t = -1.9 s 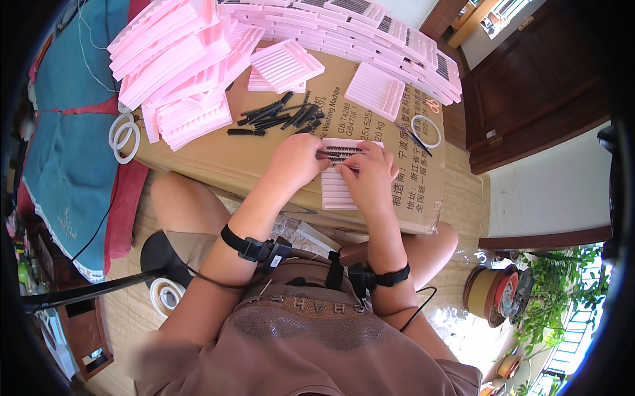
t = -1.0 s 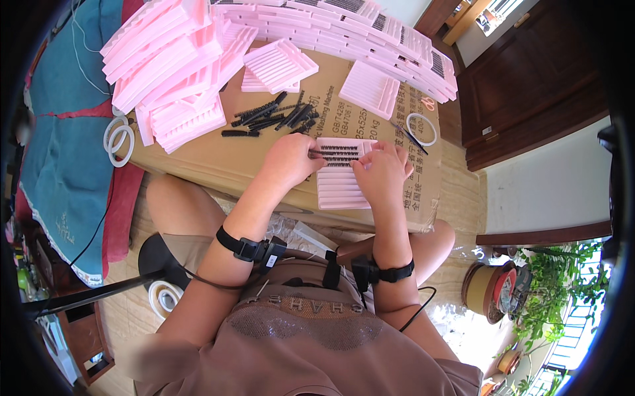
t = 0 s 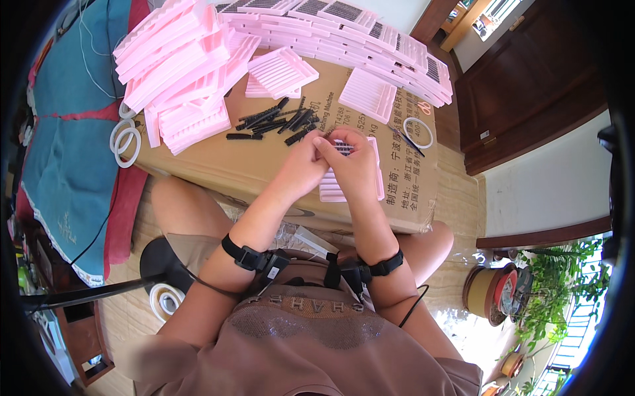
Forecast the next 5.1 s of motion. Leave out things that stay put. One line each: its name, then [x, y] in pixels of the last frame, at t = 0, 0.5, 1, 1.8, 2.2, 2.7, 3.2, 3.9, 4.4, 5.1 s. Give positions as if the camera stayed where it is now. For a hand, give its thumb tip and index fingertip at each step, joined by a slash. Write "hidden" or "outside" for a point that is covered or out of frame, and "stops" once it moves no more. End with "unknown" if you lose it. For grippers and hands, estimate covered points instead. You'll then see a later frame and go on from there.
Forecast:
black eyelash strip: [327, 147] [340, 138] [339, 155] [334, 164] [336, 164] [342, 165] [341, 164] [333, 162] stops
black eyelash strip: hidden hidden [309, 146] [315, 154] [320, 156] [321, 156] [318, 156] [308, 138] [339, 135] [335, 167]
left hand: [330, 152]/[328, 146] [325, 139]/[335, 149] [314, 156]/[311, 156] [317, 165]/[314, 161] [323, 165]/[315, 159] [324, 166]/[315, 161] [324, 165]/[315, 161] [319, 149]/[318, 143] [329, 152]/[335, 139] [315, 168]/[316, 164]
right hand: [324, 142]/[330, 142] [343, 137]/[335, 138] [352, 161]/[354, 154] [338, 166]/[339, 165] [337, 166]/[339, 165] [359, 169]/[363, 167] [361, 167]/[365, 166] [343, 163]/[335, 158] [337, 141]/[337, 139] [339, 171]/[340, 169]

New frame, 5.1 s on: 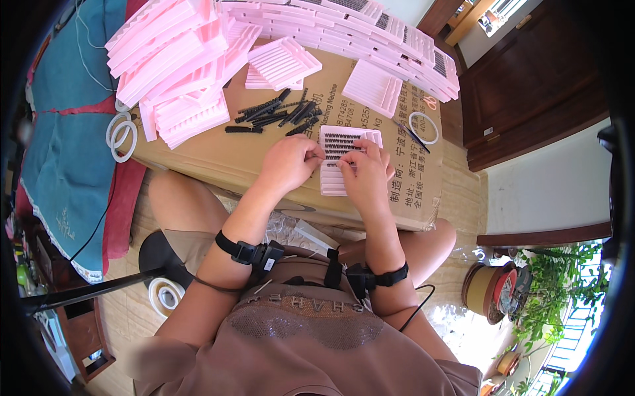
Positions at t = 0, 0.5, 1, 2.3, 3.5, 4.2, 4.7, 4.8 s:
black eyelash strip: hidden hidden hidden hidden [295, 98] [331, 118] [319, 122] [319, 119]
left hand: [317, 162]/[318, 158] [315, 161]/[317, 158] [325, 164]/[317, 160] [326, 163]/[318, 160] [298, 111]/[294, 109] [331, 116]/[344, 108] [320, 126]/[335, 115] [322, 125]/[337, 116]
right hand: [341, 165]/[343, 164] [341, 165]/[342, 163] [339, 165]/[342, 163] [373, 169]/[366, 165] [340, 136]/[340, 132] [348, 114]/[343, 113] [330, 129]/[326, 130] [327, 130]/[323, 132]

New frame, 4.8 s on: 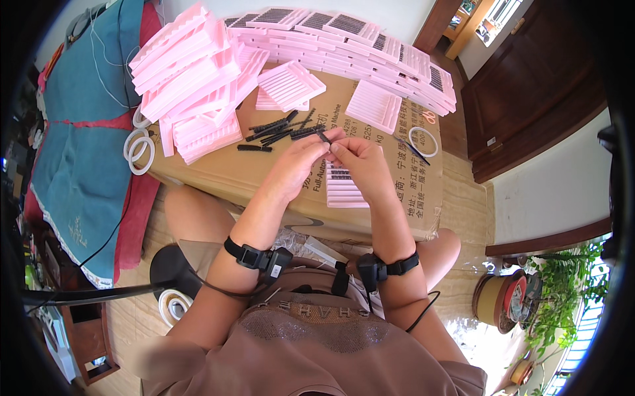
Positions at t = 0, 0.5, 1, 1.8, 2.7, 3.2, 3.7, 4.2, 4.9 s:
black eyelash strip: [323, 138] [331, 142] [342, 143] [332, 140] [337, 153] [350, 161] [361, 169] [353, 181] [342, 183]
black eyelash strip: hidden hidden hidden [310, 147] [300, 151] [295, 153] [313, 171] stops
left hand: [326, 142]/[340, 134] [323, 137]/[341, 137] [316, 136]/[331, 139] [330, 146]/[335, 152] [338, 155]/[339, 160] [294, 139]/[300, 139] [325, 180]/[322, 175] stops
right hand: [331, 147]/[327, 149] [333, 151]/[332, 154] [337, 155]/[337, 159] [334, 155]/[328, 157] [341, 145]/[334, 146] [387, 139]/[376, 135] [363, 169]/[364, 164] [352, 180]/[354, 178] [343, 184]/[344, 183]

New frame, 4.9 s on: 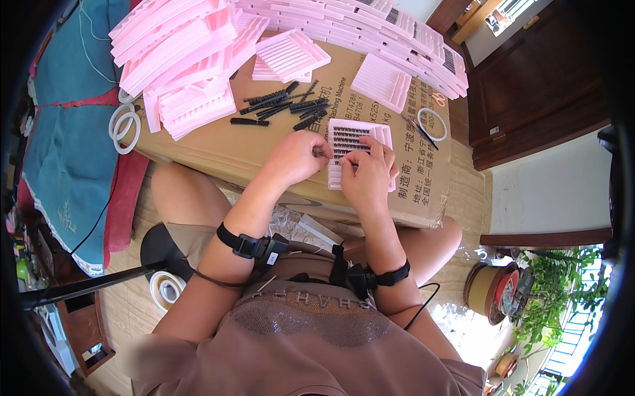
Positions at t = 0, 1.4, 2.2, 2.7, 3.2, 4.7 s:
black eyelash strip: [344, 162] [354, 163] [358, 164] [348, 162] hidden [360, 157]
black eyelash strip: [317, 151] hidden hidden hidden [327, 114] [346, 162]
left hand: [324, 160]/[325, 156] [332, 162]/[325, 157] [331, 161]/[324, 156] [332, 154]/[325, 148] [330, 116]/[342, 116] [329, 159]/[327, 154]
right hand: [346, 164]/[346, 163] [364, 168]/[370, 166] [387, 168]/[381, 165] [356, 166]/[344, 162] [340, 122]/[341, 120] [348, 161]/[349, 161]

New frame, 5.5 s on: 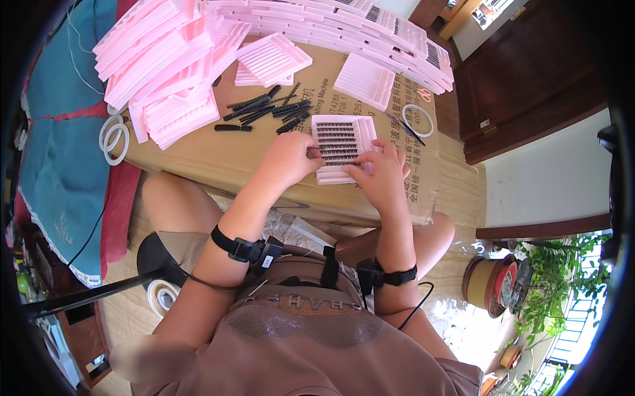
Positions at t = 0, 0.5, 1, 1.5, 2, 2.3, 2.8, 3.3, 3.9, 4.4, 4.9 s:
black eyelash strip: [314, 149] [313, 150] [313, 150] [304, 130] [328, 126] [340, 163] [334, 164] [335, 164] [341, 164] stops
left hand: [321, 163]/[313, 156] [319, 163]/[312, 158] [321, 163]/[313, 158] [315, 135]/[318, 137] [322, 130]/[331, 113] [310, 160]/[312, 156] [311, 163]/[314, 159] [319, 168]/[313, 161] stops
right hand: [349, 169]/[357, 164] [358, 162]/[362, 164] [374, 162]/[369, 159] [345, 158]/[333, 155] [338, 134]/[336, 133] [349, 164]/[349, 161] [342, 165]/[342, 163] [343, 165]/[342, 163] [351, 168]/[356, 165] [358, 164]/[363, 163] [374, 167]/[367, 160]

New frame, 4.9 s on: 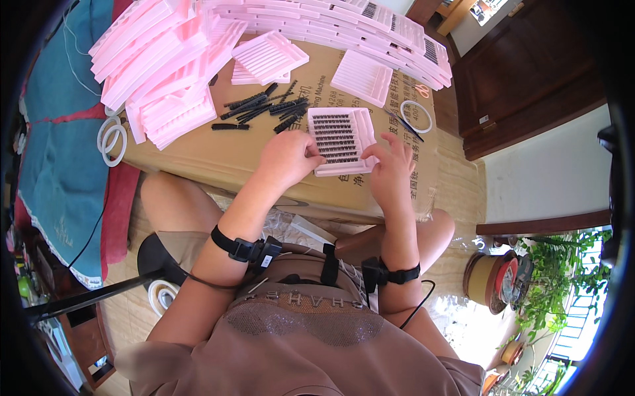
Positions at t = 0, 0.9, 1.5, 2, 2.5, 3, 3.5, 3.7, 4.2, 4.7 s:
black eyelash strip: hidden hidden [318, 90] [346, 143] [340, 162] [339, 162] [345, 163] stops
left hand: [320, 163]/[311, 159] [276, 102]/[274, 99] [308, 99]/[304, 96] [320, 156]/[319, 151] [321, 160]/[321, 158] [325, 163]/[321, 159] stops
right hand: [373, 164]/[365, 157] [350, 158]/[342, 154] [324, 105]/[323, 102] [356, 149]/[357, 143] [348, 163]/[348, 163] [347, 162]/[347, 162] [359, 167]/[364, 164] [366, 164]/[372, 163] [365, 162]/[372, 162] [375, 165]/[366, 163]

